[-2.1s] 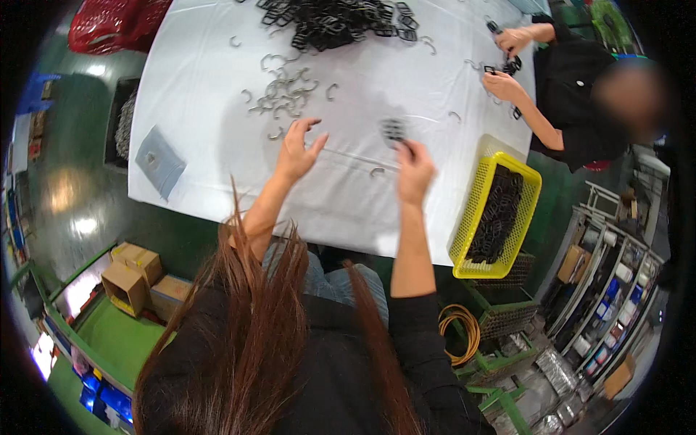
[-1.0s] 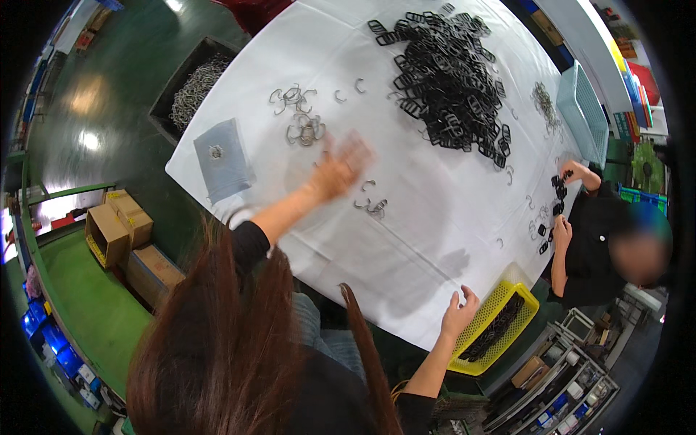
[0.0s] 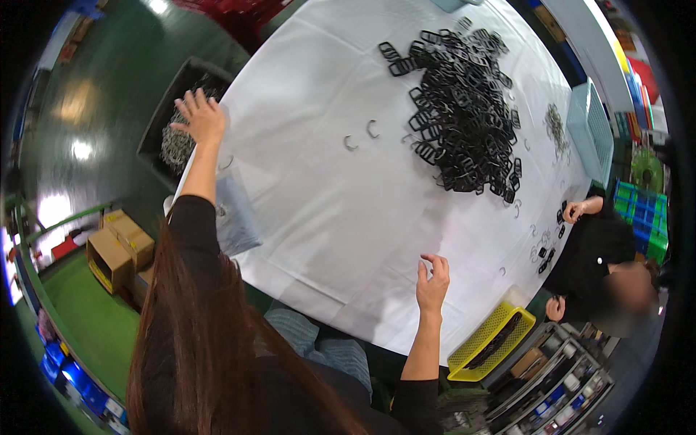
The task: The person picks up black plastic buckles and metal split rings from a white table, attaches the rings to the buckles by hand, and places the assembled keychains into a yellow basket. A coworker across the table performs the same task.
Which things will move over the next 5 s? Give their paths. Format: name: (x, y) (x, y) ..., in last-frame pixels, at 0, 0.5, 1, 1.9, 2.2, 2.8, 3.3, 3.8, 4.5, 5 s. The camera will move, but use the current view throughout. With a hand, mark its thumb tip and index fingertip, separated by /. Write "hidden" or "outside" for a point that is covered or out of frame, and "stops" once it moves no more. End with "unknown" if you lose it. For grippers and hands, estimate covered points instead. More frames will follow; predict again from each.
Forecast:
heap of black plastic buckles: (462, 111) (461, 117) (475, 140) (461, 222) stops
left hand: (214, 99)/(202, 86) (417, 55)/(411, 37) (449, 173)/(453, 152) (377, 205)/(378, 203) (413, 237)/(404, 240) (440, 264)/(433, 254) (424, 270)/(423, 256) (417, 257)/(412, 256) (490, 325)/(483, 319) (461, 253)/(472, 247)
right hand: (422, 265)/(424, 257) (465, 186)/(481, 189) (459, 182)/(469, 178) (465, 279)/(470, 271) (459, 282)/(470, 278) (464, 286)/(464, 281) (465, 272)/(469, 271) (466, 227)/(479, 215) (488, 333)/(487, 337) (465, 281)/(473, 278)

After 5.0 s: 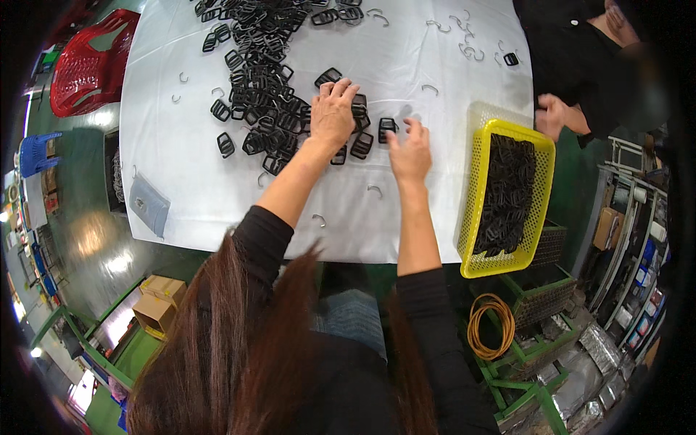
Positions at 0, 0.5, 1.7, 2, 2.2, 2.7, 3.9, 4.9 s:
black plastic buckle: (327, 78) (327, 78) (327, 78) (367, 72) (394, 97) (361, 120) hidden hidden
left hand: (348, 104)/(355, 89) (316, 84)/(306, 74) (337, 81)/(339, 80) (329, 123)/(308, 121) (331, 140)/(318, 130) (336, 125)/(322, 110) (341, 159)/(334, 136) (242, 151)/(239, 149)
right hand: (395, 135)/(405, 126) (375, 107)/(380, 112) (395, 130)/(410, 128) (359, 83)/(378, 81) (379, 113)/(396, 111) (364, 140)/(373, 121) (367, 150)/(381, 142) (341, 130)/(340, 125)

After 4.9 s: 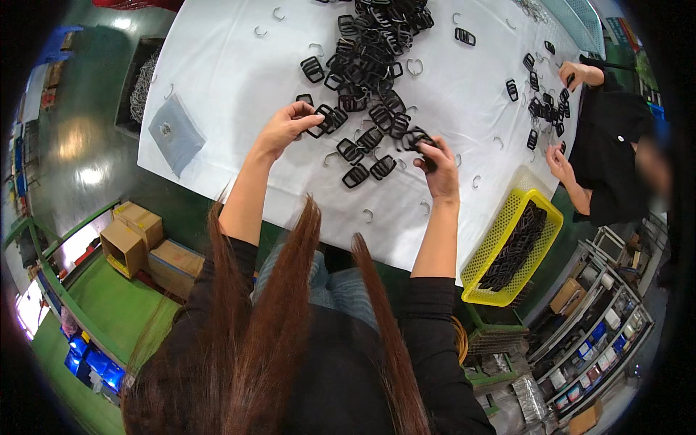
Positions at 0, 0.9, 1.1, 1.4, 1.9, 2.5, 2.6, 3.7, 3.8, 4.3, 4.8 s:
bunch of black plastic buckles: (422, 147) (405, 127) (387, 138) (396, 134) (395, 126) (483, 261) (487, 268) hidden hidden hidden hidden
left hand: (320, 121)/(316, 116) (351, 109)/(345, 96) (313, 99)/(312, 101) (285, 96)/(291, 95) (316, 117)/(302, 108) (325, 124)/(322, 108) (325, 120)/(322, 106) (361, 144)/(356, 125) (363, 141)/(358, 126) (301, 122)/(311, 124) (347, 151)/(330, 142)
right hand: (427, 147)/(425, 140) (389, 132)/(399, 127) (381, 157)/(386, 142) (384, 142)/(394, 129) (385, 130)/(398, 125) (479, 244)/(479, 246) (486, 251)/(487, 253) (385, 169)/(386, 163) (388, 170)/(390, 161) (404, 165)/(399, 162) (348, 180)/(368, 168)

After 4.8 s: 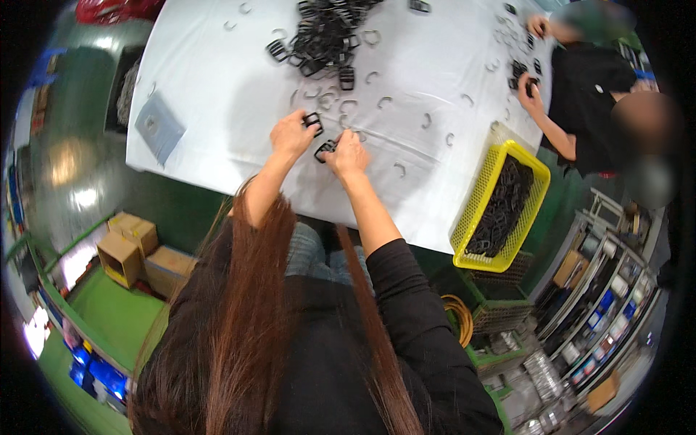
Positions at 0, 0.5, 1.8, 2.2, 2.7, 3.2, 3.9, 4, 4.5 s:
black plastic buckle: (325, 151) (509, 215) hidden hidden hidden hidden hidden hidden hidden
bunch of black plastic buckles: hidden hidden hidden hidden (258, 61) (280, 61) (282, 60) (295, 61) (376, 93)
left hand: (318, 125)/(302, 119) (487, 192)/(479, 172) (305, 59)/(309, 56) (288, 68)/(294, 68) (248, 51)/(257, 52) (285, 68)/(269, 58) (285, 57)/(283, 59) (298, 59)/(296, 61) (374, 87)/(371, 89)
right hand: (323, 154)/(341, 140) (500, 207)/(511, 209) (395, 85)/(399, 82) (389, 61)/(385, 58) (355, 48)/(361, 51) (385, 47)/(386, 51) (378, 98)/(382, 106) (414, 122)/(413, 129) (504, 201)/(518, 205)

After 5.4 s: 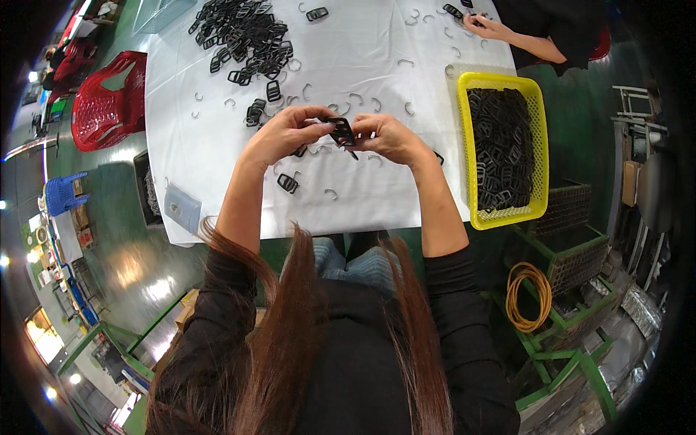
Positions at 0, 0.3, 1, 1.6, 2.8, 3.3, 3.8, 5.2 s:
black plastic buckle: (438, 159) (438, 159) (438, 159) (450, 176) hidden hidden hidden hidden
bunch of black plastic buckles: (340, 130) (321, 122) (324, 128) (466, 136) hidden hidden hidden hidden
bunch of black plastic buckles: hidden hidden hidden hidden (247, 136) (243, 119) (205, 152) (244, 188)
left hand: (330, 129)/(335, 126) (309, 116)/(321, 108) (320, 124)/(321, 130) (470, 132)/(463, 133) (236, 127)/(243, 125) (252, 118)/(250, 123) (202, 146)/(205, 139) (240, 170)/(247, 173)
right hand: (349, 151)/(341, 140) (348, 136)/(346, 129) (384, 127)/(387, 110) (444, 180)/(454, 174) (297, 89)/(299, 92) (282, 92)/(285, 90) (254, 133)/(261, 120) (309, 154)/(318, 139)

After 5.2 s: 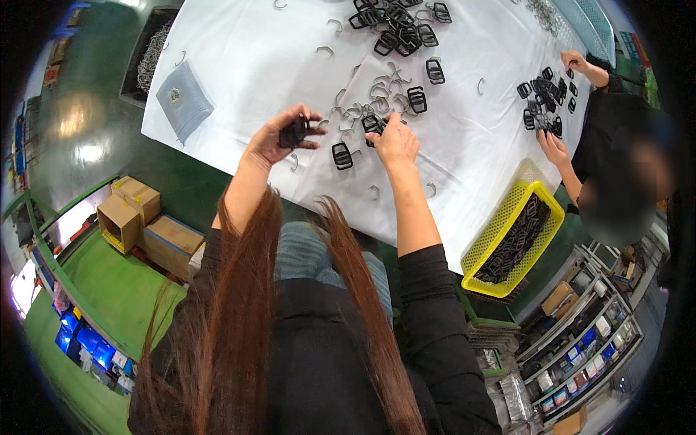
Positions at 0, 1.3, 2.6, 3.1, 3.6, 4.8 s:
pile of metal split rings: (370, 100) (370, 100) (370, 100) (366, 108) (350, 100) (240, 61)
left hand: (302, 110)/(306, 117) (451, 130)/(451, 104) (425, 204)/(445, 191) (361, 92)/(365, 66) (410, 160)/(424, 138) (329, 85)/(337, 61)
right hand: (370, 135)/(387, 126) (499, 169)/(511, 165) (517, 263)/(514, 267) (487, 170)/(498, 159) (374, 85)/(384, 68) (376, 133)/(381, 119)

